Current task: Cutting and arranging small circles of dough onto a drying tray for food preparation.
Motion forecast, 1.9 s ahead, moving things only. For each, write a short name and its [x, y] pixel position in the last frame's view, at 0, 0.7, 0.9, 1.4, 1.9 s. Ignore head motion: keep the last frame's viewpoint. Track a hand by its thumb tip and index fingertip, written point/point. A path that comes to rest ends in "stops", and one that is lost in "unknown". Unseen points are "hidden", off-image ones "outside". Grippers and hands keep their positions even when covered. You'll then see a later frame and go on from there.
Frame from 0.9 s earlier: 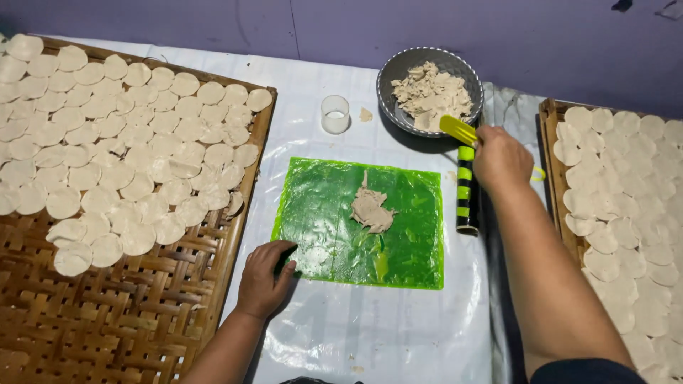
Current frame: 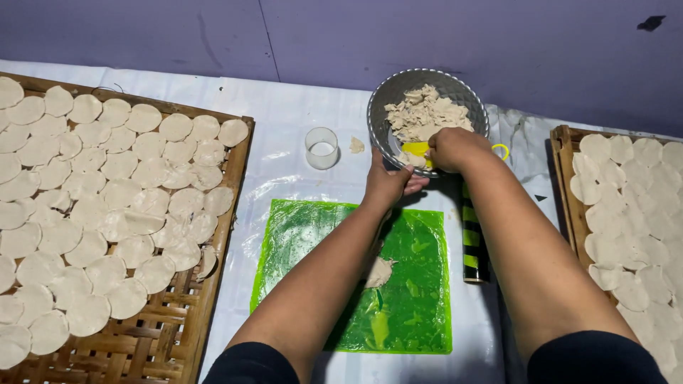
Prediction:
yellow plastic spatula: [418, 151] [434, 161] [398, 214] [378, 236] [464, 241]
scoop of beige dough: [412, 159] [419, 165] [384, 222] hidden hidden
left hand: [411, 167]/[388, 143] [390, 179]/[386, 156] [340, 225]/[351, 208] [337, 262]/[338, 237] [342, 268]/[333, 245]
right hand: [429, 157]/[431, 148] [445, 167]/[453, 181] [421, 229]/[411, 216] [414, 265]/[388, 237] [482, 283]/[478, 245]

